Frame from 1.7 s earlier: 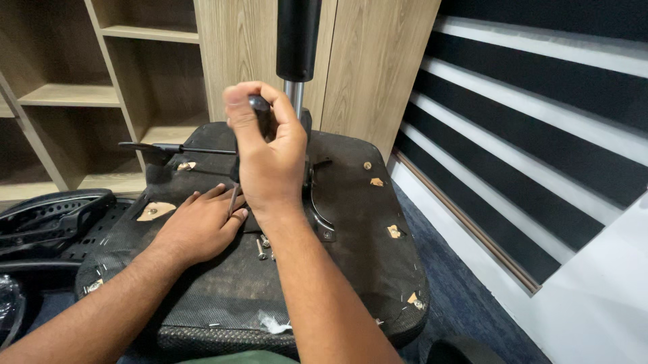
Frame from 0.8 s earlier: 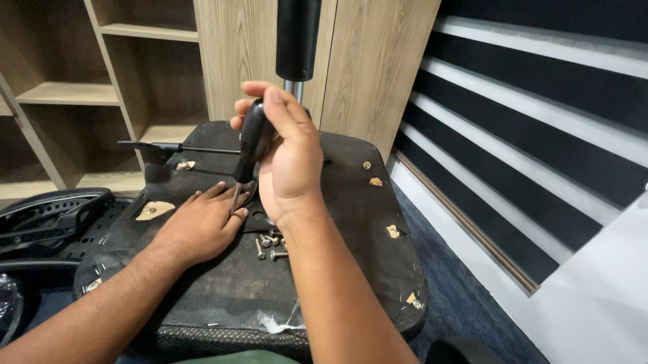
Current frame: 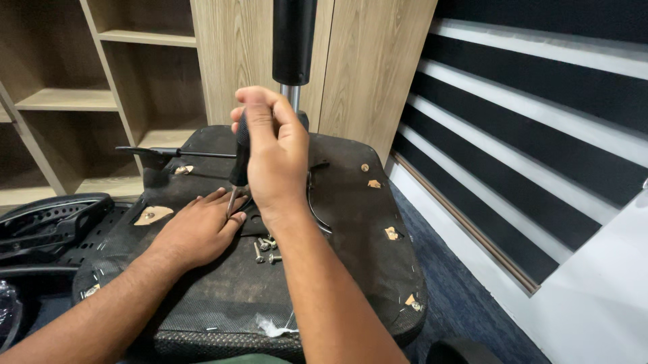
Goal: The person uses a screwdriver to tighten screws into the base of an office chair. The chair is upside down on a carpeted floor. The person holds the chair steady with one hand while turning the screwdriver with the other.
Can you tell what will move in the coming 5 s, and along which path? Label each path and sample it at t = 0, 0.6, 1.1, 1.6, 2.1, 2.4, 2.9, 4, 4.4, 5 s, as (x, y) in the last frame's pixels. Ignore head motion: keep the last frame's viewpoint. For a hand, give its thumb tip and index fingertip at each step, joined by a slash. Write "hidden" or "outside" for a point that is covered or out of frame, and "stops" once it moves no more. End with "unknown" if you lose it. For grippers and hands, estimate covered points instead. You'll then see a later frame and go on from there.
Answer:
left hand: (241, 215)/(241, 196) (240, 217)/(241, 198) (236, 228)/(241, 196) (242, 231)/(242, 195) (238, 214)/(241, 197) (233, 215)/(238, 196) (238, 221)/(245, 194) stops
right hand: (252, 90)/(236, 91) (260, 98)/(241, 97) (272, 99)/(242, 88) (250, 95)/(239, 94) (264, 99)/(246, 91) (230, 103)/(245, 90) (220, 110)/(236, 86) (242, 96)/(241, 86) (249, 101)/(241, 83) (266, 92)/(244, 89)

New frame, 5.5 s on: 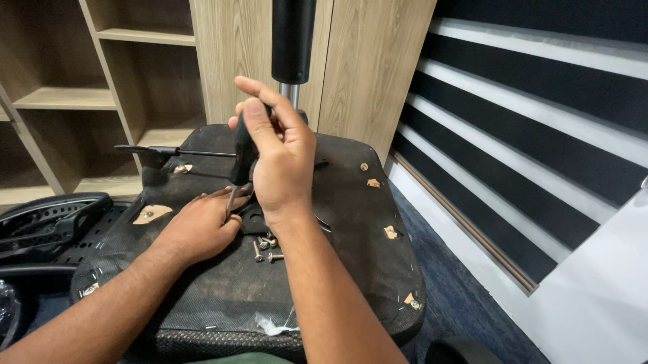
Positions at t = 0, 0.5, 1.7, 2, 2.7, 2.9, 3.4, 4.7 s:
right hand: (249, 101)/(239, 83) (249, 103)/(244, 85) (235, 105)/(237, 93) (239, 102)/(230, 89) (246, 107)/(244, 102) (231, 108)/(231, 91) (242, 104)/(249, 99) (252, 99)/(239, 91)

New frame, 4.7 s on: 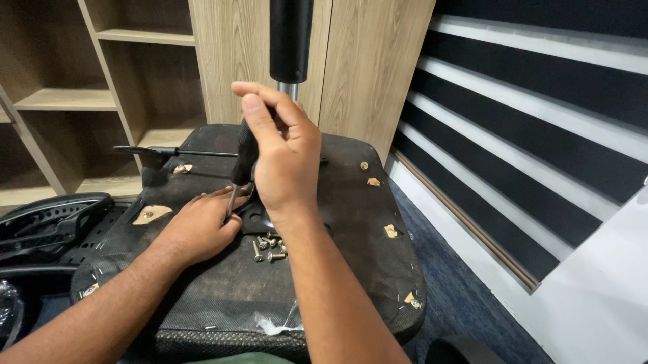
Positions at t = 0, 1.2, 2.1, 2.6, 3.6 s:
black-handled screwdriver: (245, 161) (240, 165) (240, 162) (250, 163) (233, 168)
right hand: (248, 97)/(236, 89) (243, 109)/(241, 93) (253, 97)/(232, 88) (274, 106)/(247, 98) (221, 122)/(227, 101)

